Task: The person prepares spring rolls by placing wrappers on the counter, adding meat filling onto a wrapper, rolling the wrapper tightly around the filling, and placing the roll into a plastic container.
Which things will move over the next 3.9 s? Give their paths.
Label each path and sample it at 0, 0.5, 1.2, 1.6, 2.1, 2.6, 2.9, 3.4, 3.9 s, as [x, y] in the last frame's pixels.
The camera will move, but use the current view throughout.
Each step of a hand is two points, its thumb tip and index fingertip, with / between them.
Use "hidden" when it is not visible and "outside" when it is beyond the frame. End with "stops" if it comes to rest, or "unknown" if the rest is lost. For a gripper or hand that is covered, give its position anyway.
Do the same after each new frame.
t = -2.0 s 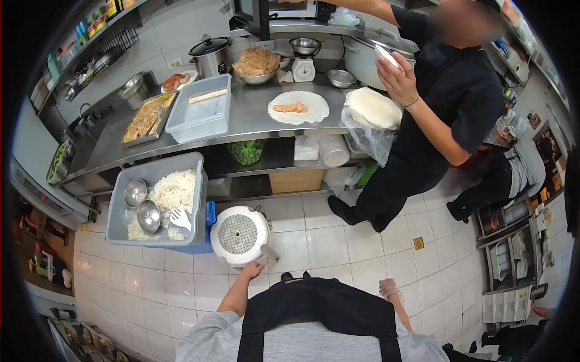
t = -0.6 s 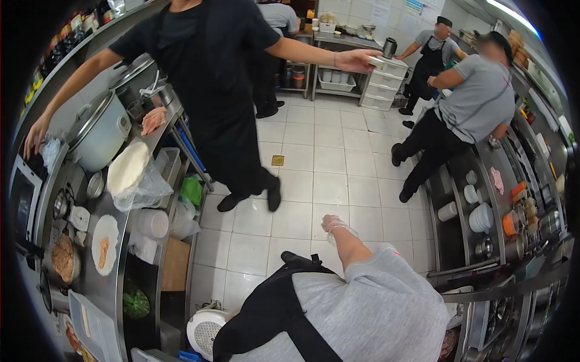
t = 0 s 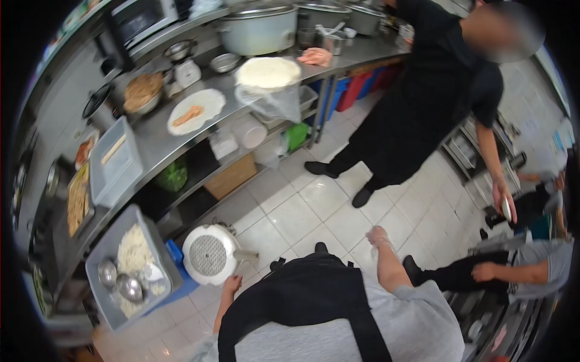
left hand: [242, 275]/[241, 279] [249, 267]/[247, 274] [251, 263]/[249, 269] [242, 272]/[242, 279] [237, 281]/[238, 286] [238, 285]/[238, 290] [239, 283]/[239, 288] [240, 275]/[240, 279] [253, 267]/[251, 272]
right hand: [367, 236]/[371, 237] [364, 235]/[366, 235] [369, 231]/[372, 230] [363, 230]/[366, 230] [347, 221]/[350, 222] [348, 228]/[351, 226] [349, 227]/[354, 230] [358, 232]/[360, 233] [376, 243]/[377, 242]

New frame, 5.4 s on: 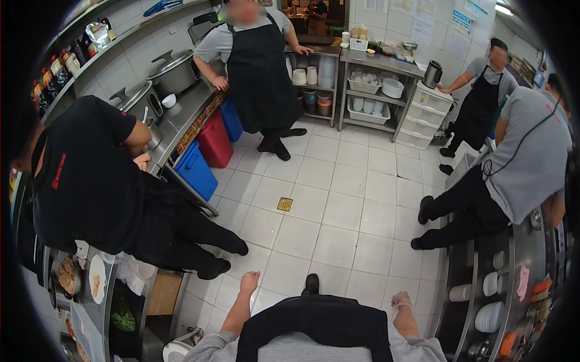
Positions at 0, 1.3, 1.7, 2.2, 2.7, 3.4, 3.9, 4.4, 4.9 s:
left hand: [259, 273]/[257, 277] [291, 164]/[284, 167] [277, 186]/[272, 188] [281, 174]/[282, 176] [285, 175]/[286, 178] [290, 166]/[290, 167] [294, 153]/[294, 156] [293, 168]/[293, 169] [292, 177]/[292, 178]
right hand: [389, 298]/[391, 300] [394, 165]/[395, 166] [411, 202]/[413, 202] [391, 155]/[393, 159] [411, 171]/[412, 171] [400, 153]/[402, 155] [400, 150]/[403, 152] [398, 146]/[400, 146] [396, 155]/[398, 155]

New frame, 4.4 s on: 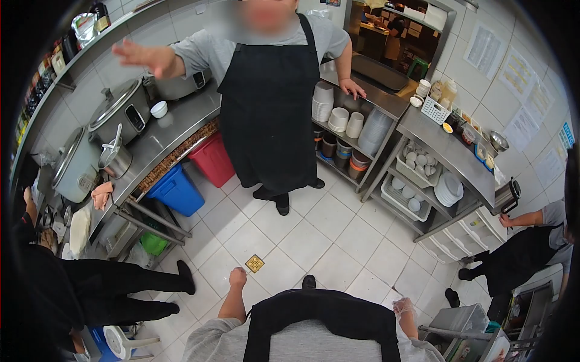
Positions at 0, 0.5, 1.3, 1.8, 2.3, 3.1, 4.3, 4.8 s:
left hand: [244, 273]/[245, 273] [237, 284]/[238, 284] [229, 291]/[231, 291] [221, 306]/[223, 307] [219, 319]/[218, 317] [226, 309]/[226, 309] [227, 310]/[227, 310] [224, 315]/[225, 315]
right hand: [391, 301]/[394, 303] [383, 306]/[385, 309] [380, 314]/[380, 318] [373, 326]/[374, 328] [369, 330]/[370, 330] [373, 331]/[374, 332] [375, 325]/[375, 329] [375, 326]/[374, 331]

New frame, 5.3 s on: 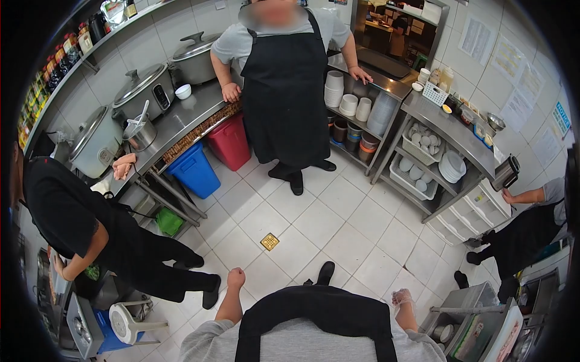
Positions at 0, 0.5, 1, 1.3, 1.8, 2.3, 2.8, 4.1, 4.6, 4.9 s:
left hand: [241, 273]/[242, 273] [248, 273]/[248, 274] [245, 267]/[246, 268] [244, 264]/[246, 266] [248, 258]/[249, 262] [241, 267]/[241, 260] [243, 272]/[244, 266] [169, 269]/[164, 261] [104, 289]/[103, 286] [97, 287]/[97, 284]
right hand: [391, 292]/[391, 297] [388, 300]/[389, 299] [392, 294]/[392, 297] [394, 289]/[396, 294] [389, 297]/[389, 297] [394, 289]/[395, 292] [396, 289]/[395, 292] [221, 219]/[226, 223] [163, 222]/[168, 224] [121, 222]/[124, 221]

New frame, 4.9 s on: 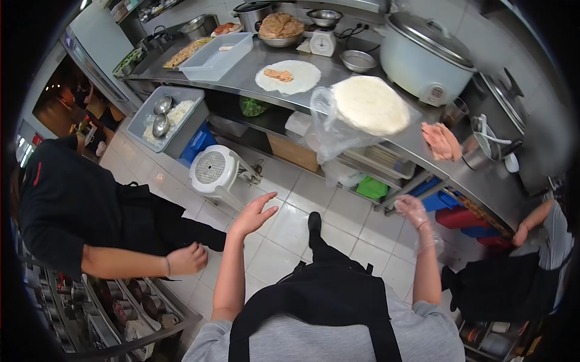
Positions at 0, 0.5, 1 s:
left hand: [277, 208]/[274, 193] [261, 115]/[264, 107] [262, 88]/[267, 84]
right hand: [397, 202]/[396, 200] [312, 78]/[315, 74] [279, 79]/[283, 74]

